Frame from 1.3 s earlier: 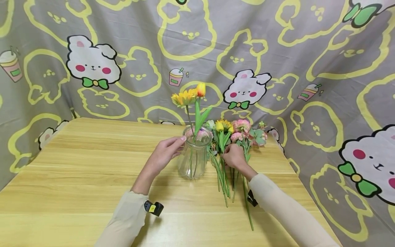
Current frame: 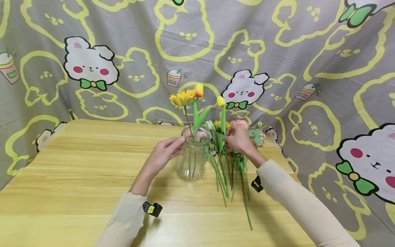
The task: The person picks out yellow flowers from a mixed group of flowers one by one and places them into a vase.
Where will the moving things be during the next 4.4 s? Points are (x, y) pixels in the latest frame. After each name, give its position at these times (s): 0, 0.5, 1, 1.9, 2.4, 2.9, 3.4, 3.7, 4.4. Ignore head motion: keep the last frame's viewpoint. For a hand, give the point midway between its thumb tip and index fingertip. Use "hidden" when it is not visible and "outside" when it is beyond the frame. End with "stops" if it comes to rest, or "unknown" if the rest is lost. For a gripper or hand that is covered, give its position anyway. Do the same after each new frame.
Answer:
yellow tulip: (223, 126) (222, 111) (225, 82) (220, 87) (208, 107) (202, 114) (201, 115) (201, 116) (202, 121)
right hand: (225, 138) (224, 122) (223, 97) (217, 101) (206, 119) (201, 124) stops

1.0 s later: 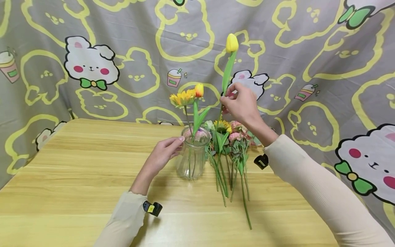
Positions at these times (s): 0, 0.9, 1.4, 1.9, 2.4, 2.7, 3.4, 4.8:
yellow tulip: (225, 82) (220, 87) (208, 107) (202, 114) (201, 115) (201, 116) (202, 121) (202, 122)
right hand: (224, 97) (217, 101) (206, 119) (201, 124) (200, 127) (200, 128) (202, 126) (220, 134)

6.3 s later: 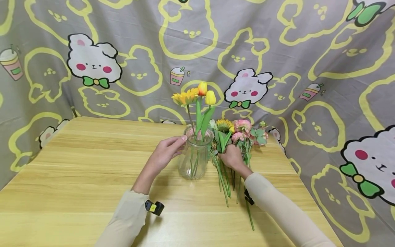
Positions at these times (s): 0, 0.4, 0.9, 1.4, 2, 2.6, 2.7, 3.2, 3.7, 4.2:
yellow tulip: (223, 144) (224, 144) (224, 144) (223, 139) (223, 127) (224, 114) (224, 111) (224, 91) (228, 69) (221, 85)
right hand: (223, 158) (225, 158) (226, 158) (224, 153) (224, 138) (226, 126) (226, 124) (225, 108) (226, 87) (217, 98)

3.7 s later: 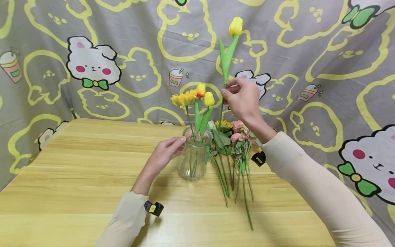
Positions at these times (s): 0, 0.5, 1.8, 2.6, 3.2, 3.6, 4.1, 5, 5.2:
yellow tulip: (226, 71) (219, 86) (199, 121) (195, 126) stops
right hand: (224, 88) (215, 99) (200, 134) (199, 136) (199, 136) (206, 130) (218, 128) (225, 144) (226, 146)

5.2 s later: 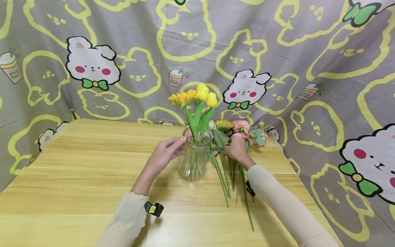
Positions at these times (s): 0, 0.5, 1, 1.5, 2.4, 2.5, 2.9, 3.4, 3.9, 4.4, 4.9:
sunflower with broad leaves: (223, 137) (223, 137) (223, 137) (223, 136) (225, 133) (226, 132) (227, 129) (232, 121) (234, 111) (233, 94) (235, 69)
right hand: (227, 146) (230, 152) (231, 153) (232, 152) (226, 146) (226, 146) (228, 142) (231, 134) (232, 126) (230, 112) (232, 91)

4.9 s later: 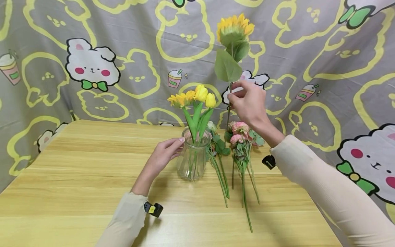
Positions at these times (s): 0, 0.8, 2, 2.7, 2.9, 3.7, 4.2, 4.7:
sunflower with broad leaves: (231, 68) (228, 59) (211, 97) (207, 106) (207, 109) (206, 114) (207, 116) (209, 117)
right hand: (230, 91) (222, 85) (207, 118) (202, 128) (201, 131) (198, 136) (204, 133) (209, 131)

